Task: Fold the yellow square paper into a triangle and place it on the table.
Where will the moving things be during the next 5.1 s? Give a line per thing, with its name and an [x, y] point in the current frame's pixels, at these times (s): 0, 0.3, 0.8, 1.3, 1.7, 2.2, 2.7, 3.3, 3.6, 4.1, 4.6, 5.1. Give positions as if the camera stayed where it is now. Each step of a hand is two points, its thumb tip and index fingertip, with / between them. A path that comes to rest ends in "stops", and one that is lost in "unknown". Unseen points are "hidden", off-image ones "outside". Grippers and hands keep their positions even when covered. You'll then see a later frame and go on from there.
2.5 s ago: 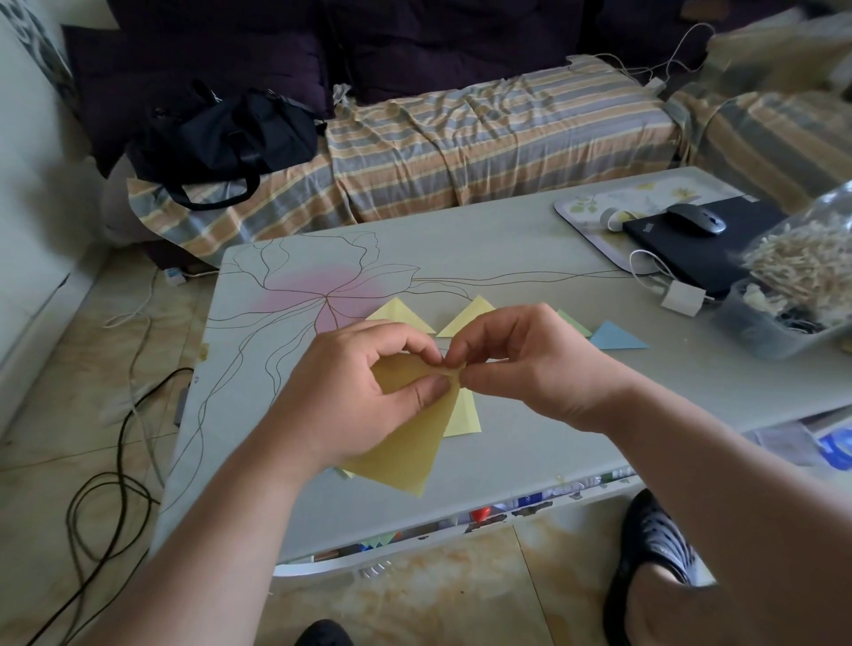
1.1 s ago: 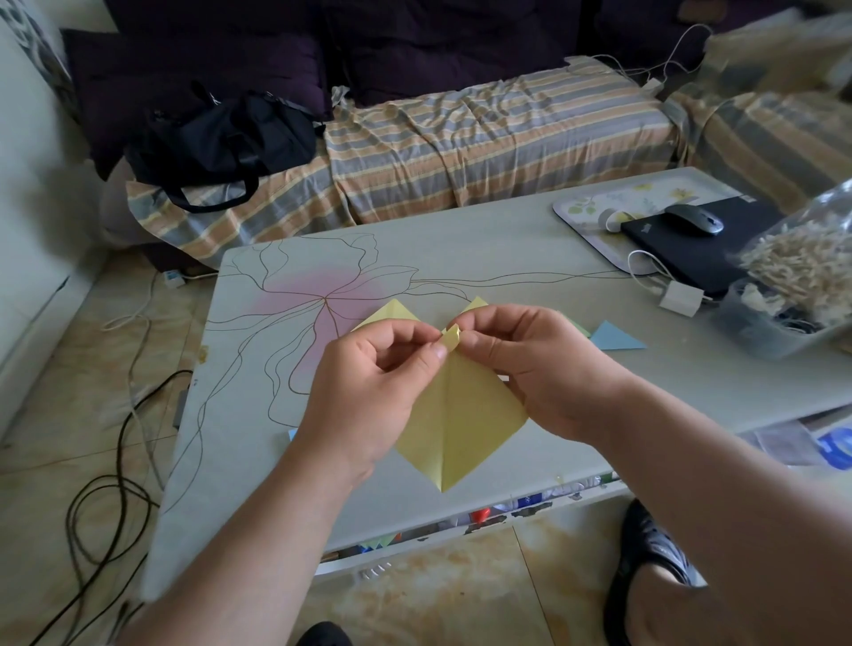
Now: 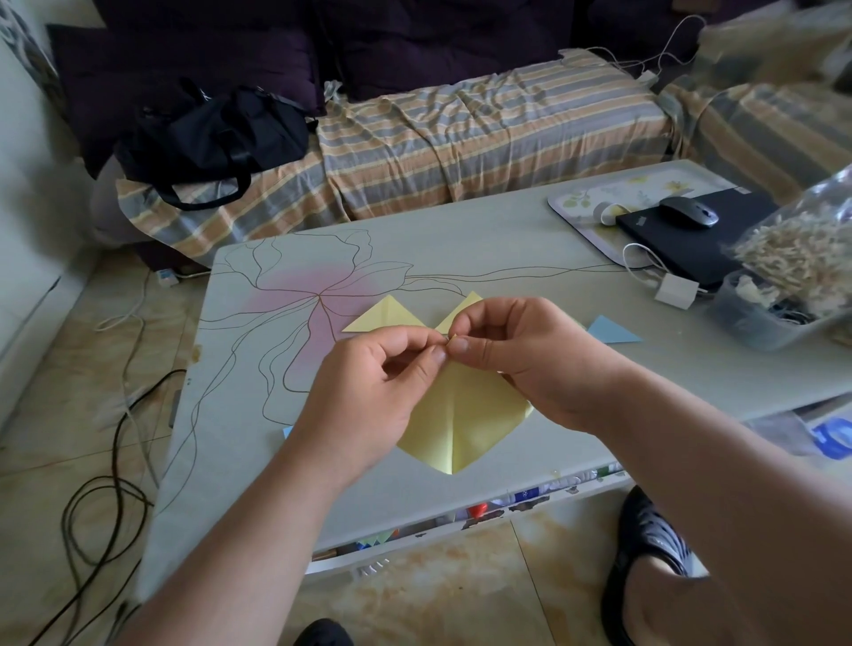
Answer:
yellow square paper: [451, 405] [453, 401] [447, 416] [450, 420] [453, 418] [464, 421] [472, 424] [475, 414] [474, 403] [479, 375] [453, 364] [414, 361]
left hand: [438, 350]/[447, 347] [453, 352]/[450, 349] [439, 346]/[441, 338] [439, 351]/[444, 351] [436, 348]/[443, 349] [440, 347]/[445, 349] [437, 351]/[442, 362] [435, 351]/[443, 366] [432, 353]/[437, 369] [412, 352]/[417, 373] [408, 330]/[411, 326] [394, 326]/[402, 318]
right hand: [446, 350]/[453, 346] [447, 348]/[455, 349] [445, 344]/[440, 350] [443, 343]/[444, 356] [444, 343]/[449, 357] [448, 343]/[456, 365] [443, 355]/[460, 370] [454, 347]/[464, 361] [459, 338]/[466, 347] [479, 312]/[479, 319] [481, 307]/[478, 313] [458, 348]/[453, 325]

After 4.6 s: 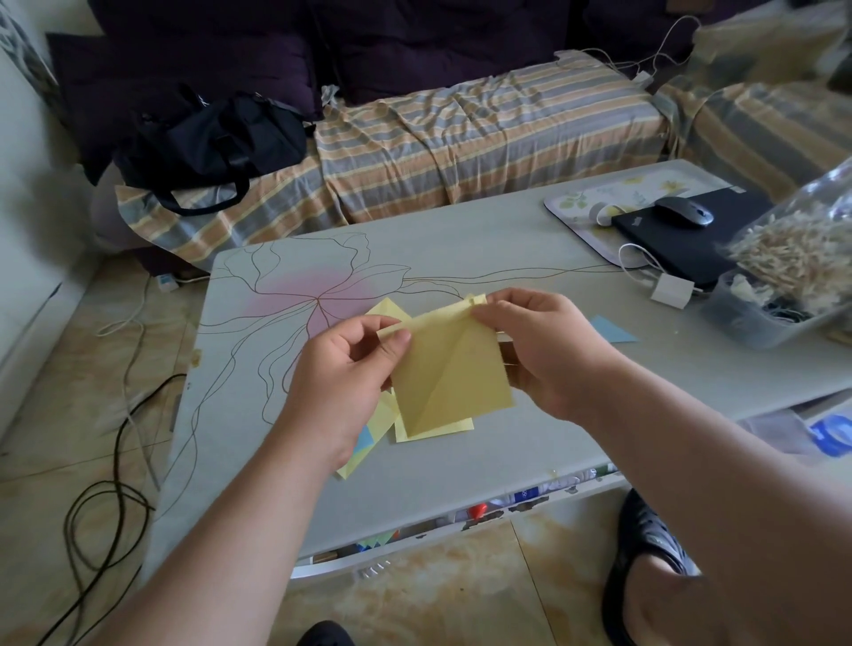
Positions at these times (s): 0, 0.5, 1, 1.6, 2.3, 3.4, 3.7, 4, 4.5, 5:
yellow square paper: [449, 366] [411, 364] [414, 352] [419, 350] [457, 354] [454, 400] [453, 391] [441, 386] [428, 376] [415, 367]
left hand: [404, 333]/[407, 329] [390, 329]/[398, 321] [385, 328]/[409, 327] [396, 332]/[392, 316] [417, 350]/[418, 341] [419, 322]/[424, 326] [428, 319]/[431, 331] [419, 320]/[423, 334] [418, 315]/[414, 342] [399, 310]/[402, 336]
right hand: [476, 309]/[473, 315] [454, 350]/[448, 328] [461, 326]/[466, 314] [469, 311]/[481, 297] [479, 284]/[481, 298] [427, 339]/[435, 352] [427, 334]/[443, 350] [433, 340]/[440, 352] stops

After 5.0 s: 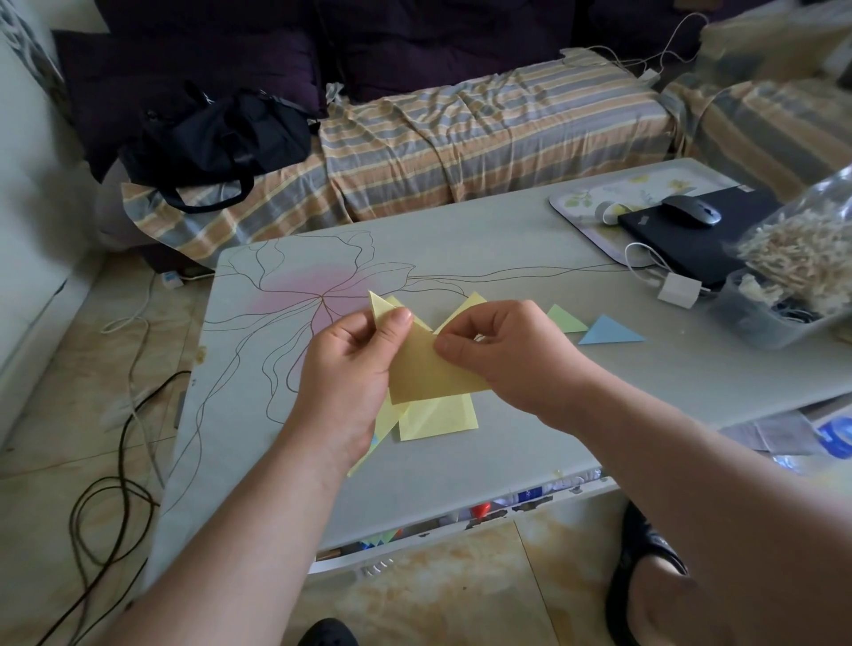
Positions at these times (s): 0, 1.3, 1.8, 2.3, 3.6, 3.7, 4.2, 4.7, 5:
yellow square paper: [421, 365] [387, 341] [415, 348] [458, 417] [443, 377] [442, 378] [447, 364] [451, 352] [456, 349]
left hand: [405, 308]/[407, 334] [362, 297]/[367, 311] [372, 313]/[396, 315] [452, 353]/[452, 349] [423, 338]/[431, 344] [420, 338]/[429, 344] [409, 333]/[415, 341] [490, 388]/[455, 354] [443, 348]/[445, 344]
right hand: [439, 338]/[444, 353] [458, 336]/[463, 349] [473, 325]/[479, 323] [453, 331]/[454, 339] [476, 315]/[481, 322] [475, 315]/[484, 324] [490, 298]/[496, 307] [479, 314]/[488, 322] [465, 300]/[473, 314]

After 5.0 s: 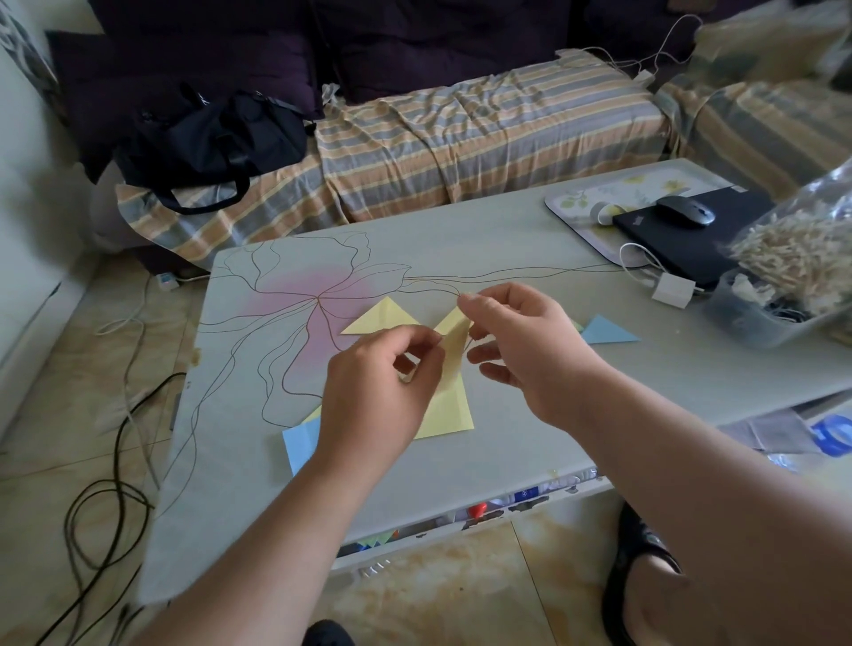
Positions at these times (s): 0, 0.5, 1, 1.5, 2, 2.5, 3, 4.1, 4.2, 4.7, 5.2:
yellow square paper: [450, 350] [451, 389] [460, 373] [475, 352] [457, 398] [468, 398] [445, 370] [438, 337] [434, 343] [435, 353] [438, 343]
left hand: [438, 348]/[440, 345] [436, 351]/[442, 357] [434, 348]/[441, 355] [425, 356]/[431, 360] [449, 358]/[449, 358] [432, 336]/[436, 338] [400, 316]/[405, 320] [397, 350]/[399, 338] [400, 351]/[412, 342] [431, 359]/[433, 351] [393, 339]/[394, 333]
right hand: [459, 301]/[467, 315] [435, 347]/[447, 356] [457, 325]/[463, 333] [479, 303]/[489, 318] [441, 336]/[466, 359] [442, 342]/[447, 355] [458, 339]/[462, 355] [456, 344]/[468, 331] [445, 373]/[448, 349] [439, 359]/[441, 358] [487, 342]/[491, 347]

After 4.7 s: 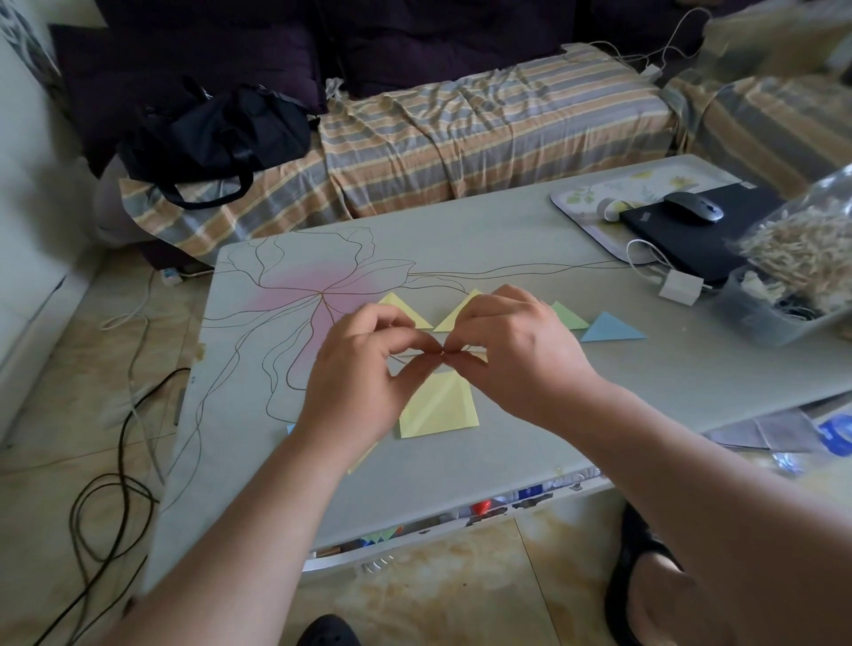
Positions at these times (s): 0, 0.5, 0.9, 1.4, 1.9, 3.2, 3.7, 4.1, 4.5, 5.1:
yellow square paper: [442, 349] [445, 339] [453, 338] [445, 331] [413, 311] [308, 319] stops
yellow square paper: [438, 404] [438, 404] [438, 404] [438, 404] [438, 404] [438, 404] [470, 410] [473, 325] [420, 311] [401, 277]
left hand: [438, 355]/[439, 347] [399, 334]/[401, 329] [419, 339]/[412, 334] [396, 321]/[398, 329] [351, 331]/[358, 322] [377, 403]/[369, 378] [412, 365]/[415, 348] [459, 333]/[457, 336] [405, 320]/[408, 311] [382, 321]/[393, 295]
right hand: [446, 355]/[448, 354] [495, 338]/[498, 343] [499, 323]/[516, 323] [497, 313]/[501, 320] [462, 328]/[463, 312] [433, 421]/[457, 384] [468, 415]/[481, 403] [466, 335]/[461, 325] [492, 311]/[493, 302] [455, 353]/[425, 281]

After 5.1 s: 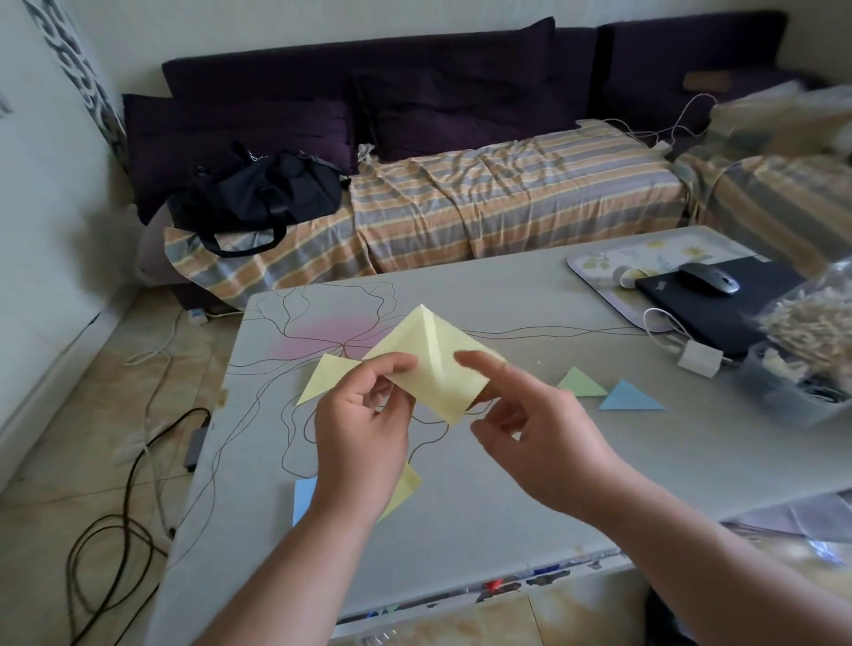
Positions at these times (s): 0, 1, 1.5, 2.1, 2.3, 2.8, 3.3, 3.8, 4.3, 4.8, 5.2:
yellow square paper: [434, 360] [446, 396] [434, 429] [466, 429] [469, 433] [464, 429] [464, 425] [459, 419] [459, 427] [465, 419] [465, 407]
left hand: [406, 387]/[419, 364] [429, 396]/[435, 370] [441, 400]/[438, 397] [448, 402]/[459, 376] [451, 410]/[459, 385] [448, 397]/[448, 390] [441, 401]/[444, 392] [439, 393]/[436, 383] [438, 396]/[438, 384] [437, 392]/[438, 384] [434, 389]/[431, 381]
right hand: [477, 423]/[453, 356] [468, 440]/[455, 424] [454, 447]/[465, 446] [465, 404]/[483, 412] [464, 405]/[488, 413] [472, 402]/[487, 398] [494, 395]/[512, 385] [501, 387]/[509, 371] [501, 386]/[513, 371] [495, 375]/[501, 356] [467, 403]/[464, 409]

